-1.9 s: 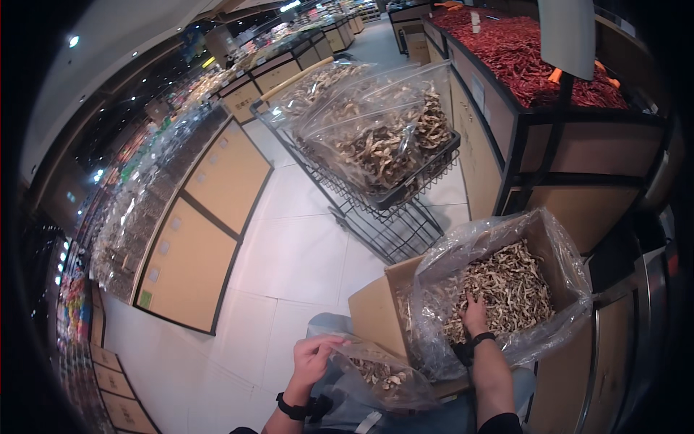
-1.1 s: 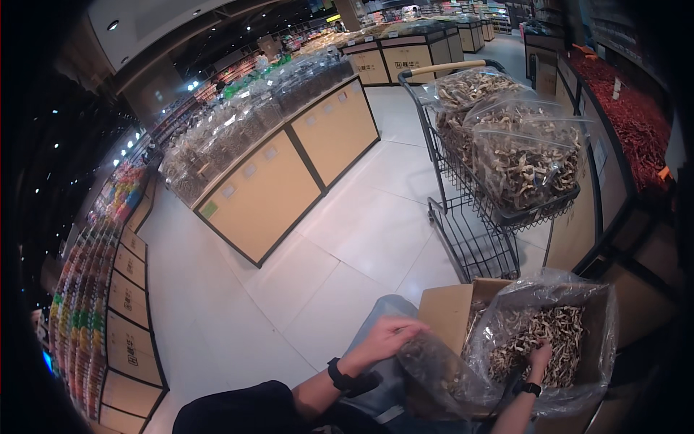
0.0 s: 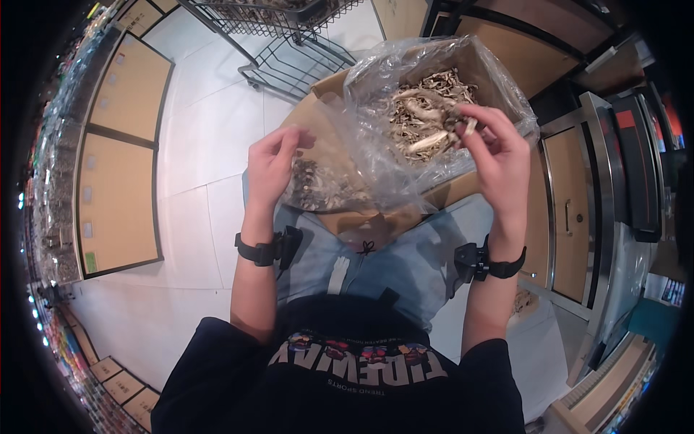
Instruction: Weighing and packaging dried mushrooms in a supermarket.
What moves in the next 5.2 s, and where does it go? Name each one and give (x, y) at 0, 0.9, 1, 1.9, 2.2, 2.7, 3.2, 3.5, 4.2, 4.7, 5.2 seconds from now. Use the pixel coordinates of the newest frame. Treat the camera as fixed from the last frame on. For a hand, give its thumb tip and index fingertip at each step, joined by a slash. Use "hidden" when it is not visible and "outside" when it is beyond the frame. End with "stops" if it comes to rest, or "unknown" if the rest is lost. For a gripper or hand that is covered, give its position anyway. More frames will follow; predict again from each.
clear zip bag of dried mushrooms: (336, 168) (332, 163) (335, 157) (346, 157) (339, 155) (320, 136) (301, 113) (275, 116) (319, 121) (290, 168) (287, 155)
small handful of dried mushrooms: (442, 126) (385, 144) (381, 137) (373, 156) hidden hidden hidden hidden hidden hidden hidden
left hand: (295, 130)/(306, 132) (293, 121)/(305, 123) (297, 116)/(309, 120) (323, 110)/(328, 114) (310, 110)/(319, 114) (250, 114)/(264, 113) (240, 128)/(254, 120) (231, 151)/(230, 128) (232, 139)/(251, 128) (214, 160)/(234, 156) (229, 150)/(246, 145)
right hand: (467, 128)/(462, 106) (400, 147)/(392, 131) (402, 140)/(395, 125) (393, 160)/(365, 132) (390, 141)/(369, 122) (401, 154)/(400, 128) (384, 75)/(392, 55) (360, 78)/(368, 59) (413, 105)/(408, 90) (406, 143)/(412, 117) (405, 161)/(405, 134)

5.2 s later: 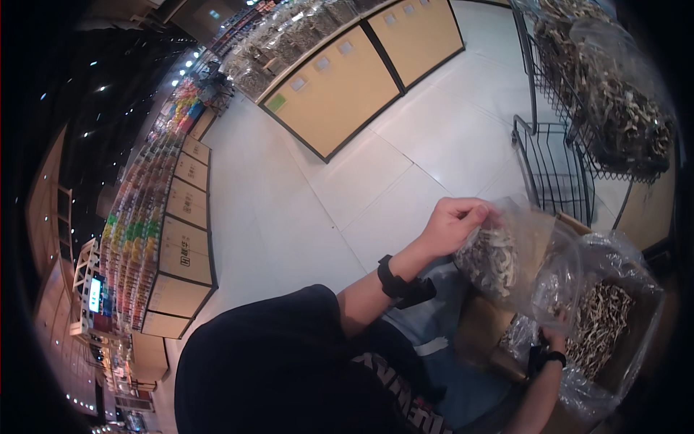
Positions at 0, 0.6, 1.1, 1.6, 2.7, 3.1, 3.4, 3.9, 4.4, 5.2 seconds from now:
clear zip bag of dried mushrooms: (512, 260) (496, 243) (495, 242) (522, 255) (530, 279) (531, 276) (532, 274) (529, 273) (524, 274) (521, 250)
clump of dried mushrooms: hidden hidden hidden (592, 332) (622, 319) (601, 301) (615, 309) (579, 282) (561, 294) hidden
left hand: (487, 207)/(497, 215) (452, 187)/(462, 181) (451, 184)/(467, 184) (483, 199)/(494, 199) (531, 226)/(534, 234) (529, 223)/(533, 231) (529, 219)/(532, 228) (529, 223)/(533, 231) (526, 221)/(530, 231) (490, 178)/(501, 190)
right hand: (541, 325)/(563, 307) (537, 317)/(556, 307) (548, 316)/(555, 309) (601, 323)/(606, 320) (629, 324)/(642, 307) (606, 301)/(617, 286) (618, 311)/(628, 298) (570, 295)/(587, 281) (550, 318)/(570, 282) (573, 319)/(585, 307)

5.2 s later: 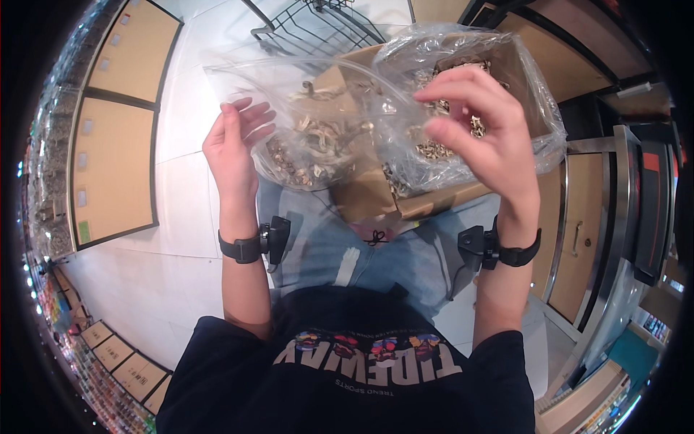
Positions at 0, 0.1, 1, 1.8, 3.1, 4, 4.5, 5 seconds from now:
clear zip bag of dried mushrooms: (320, 124) (317, 123) (309, 158) (324, 121) (287, 186) (311, 161) (292, 151) (296, 156)
left hand: (227, 105)/(252, 101) (230, 102)/(255, 99) (226, 151)/(250, 138) (241, 114)/(257, 100) (201, 156)/(208, 142) (214, 128)/(225, 122) (239, 114)/(251, 115) (250, 90)/(268, 92)
right hand: (426, 124)/(427, 102) (412, 135)/(414, 106) (414, 152)/(419, 137) (416, 96)/(419, 76) (466, 130)/(484, 112) (474, 138)/(495, 124) (496, 139)/(494, 140) (504, 130)/(504, 129)

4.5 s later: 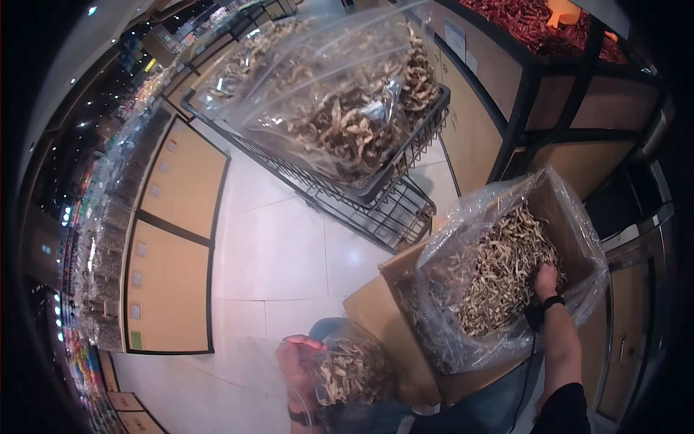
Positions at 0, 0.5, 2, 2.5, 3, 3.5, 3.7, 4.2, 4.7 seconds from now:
clear zip bag of dried mushrooms: (342, 374) (345, 383) (393, 372) (394, 370) (396, 367) (397, 365) (397, 366) (386, 371) (377, 370)
bunch of long-stemmed dried mushrooms: hidden hidden (491, 398) (493, 356) (509, 333) (471, 371) (442, 390) (408, 426) hidden
left hand: (290, 343)/(302, 340) (297, 330)/(314, 322) (355, 347)/(366, 337) (360, 343)/(371, 334) (368, 342)/(376, 332) (362, 337)/(372, 329) (362, 337)/(373, 330) (345, 343)/(358, 335) (322, 349)/(339, 339)
right hand: (541, 270)/(539, 270) (547, 259)/(547, 257) (493, 399)/(487, 380) (499, 357)/(501, 340) (518, 335)/(521, 319) (482, 374)/(486, 364) (453, 398)/(453, 391) (425, 424)/(421, 411) (430, 423)/(435, 408)

